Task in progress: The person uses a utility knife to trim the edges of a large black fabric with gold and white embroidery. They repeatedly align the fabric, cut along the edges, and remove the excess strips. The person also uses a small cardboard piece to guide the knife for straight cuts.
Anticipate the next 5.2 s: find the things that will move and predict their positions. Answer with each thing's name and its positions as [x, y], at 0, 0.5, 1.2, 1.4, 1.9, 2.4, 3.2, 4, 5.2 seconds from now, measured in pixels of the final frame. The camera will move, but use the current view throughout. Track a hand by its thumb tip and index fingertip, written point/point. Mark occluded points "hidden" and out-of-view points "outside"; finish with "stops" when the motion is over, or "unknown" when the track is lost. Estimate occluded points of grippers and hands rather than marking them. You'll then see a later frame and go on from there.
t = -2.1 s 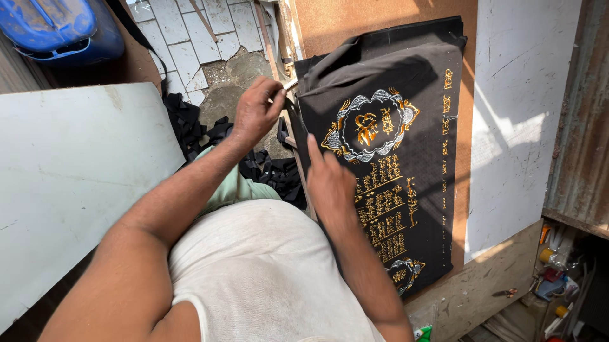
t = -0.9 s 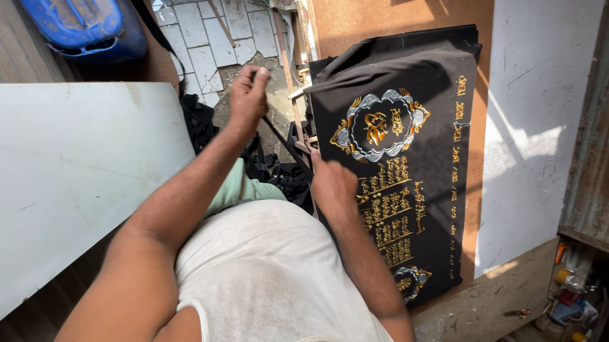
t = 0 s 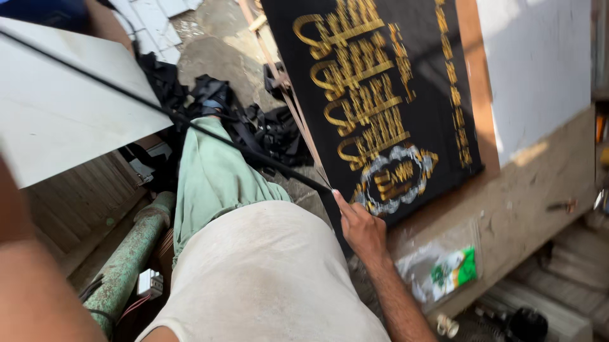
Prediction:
black embroidered fabric panel: [366, 85] [366, 85] [405, 95] [407, 135] [409, 119] [418, 115] [421, 102] [418, 126] [387, 116]
teal utility knife: [334, 193] [385, 300] [386, 341] [399, 341] [388, 268] [309, 114] [278, 78] [334, 260] [367, 253]
long black fabric strip: [184, 87] [178, 168] hidden hidden hidden hidden hidden hidden hidden
right hand: [345, 215]/[338, 193] [381, 309]/[389, 295] [377, 340]/outside [389, 337]/outside [378, 268]/[395, 265] [307, 130]/[319, 104] [283, 102]/[279, 72] [335, 275]/[335, 255] [360, 263]/[373, 251]

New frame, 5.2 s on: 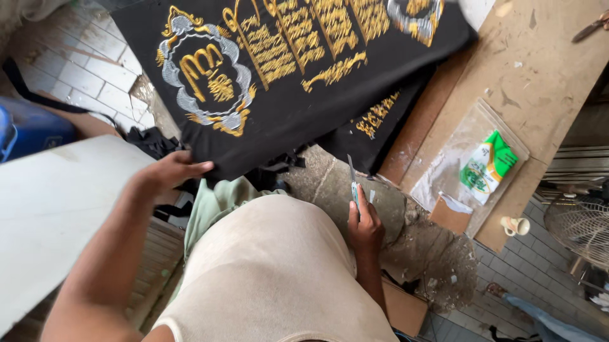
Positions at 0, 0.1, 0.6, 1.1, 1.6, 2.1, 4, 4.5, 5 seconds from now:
black embroidered fabric panel: [300, 52] [279, 59] [237, 32] [262, 48] [248, 39] [237, 34] [270, 83] [303, 71] [344, 76]
teal utility knife: [355, 189] [349, 176] [301, 87] [298, 74] [80, 12] outside [397, 257] [396, 291] [396, 253]
left hand: [208, 165]/[202, 169] [161, 152]/[160, 156] [30, 7]/[31, 2] [88, 11]/[97, 13] [73, 7]/[84, 14] [63, 5]/[65, 13] [171, 100]/[150, 93] [314, 149]/[311, 130] [230, 104]/[224, 96]
right hand: [353, 202]/[359, 184] [345, 189]/[353, 171] [293, 98]/[304, 80] [280, 84]/[297, 63] [92, 27]/outside [47, 8]/outside [394, 267]/[402, 252] [390, 294]/[409, 287] [386, 255]/[406, 246]

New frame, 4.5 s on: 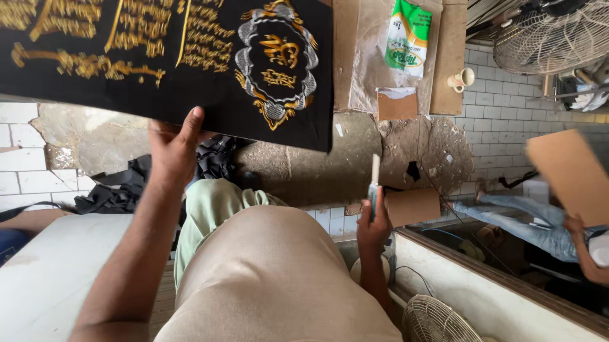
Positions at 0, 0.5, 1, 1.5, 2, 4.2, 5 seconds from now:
black embroidered fabric panel: [143, 38] [208, 23] outside outside [165, 5] outside [184, 6]
teal utility knife: [373, 195] [356, 162] [168, 128] [123, 142] [139, 143] [325, 64] [325, 64]
left hand: [201, 110]/[190, 93] [108, 117]/[99, 113] [84, 143]/[92, 142] [69, 149]/[75, 150] [75, 153]/[78, 156] outside [265, 84]/[259, 59]
right hand: [368, 201]/[381, 185] [341, 169]/[354, 151] [152, 146]/[128, 126] [114, 162]/[78, 153] [145, 160]/[115, 151] [255, 137]/[280, 117] [384, 99]/[417, 88]

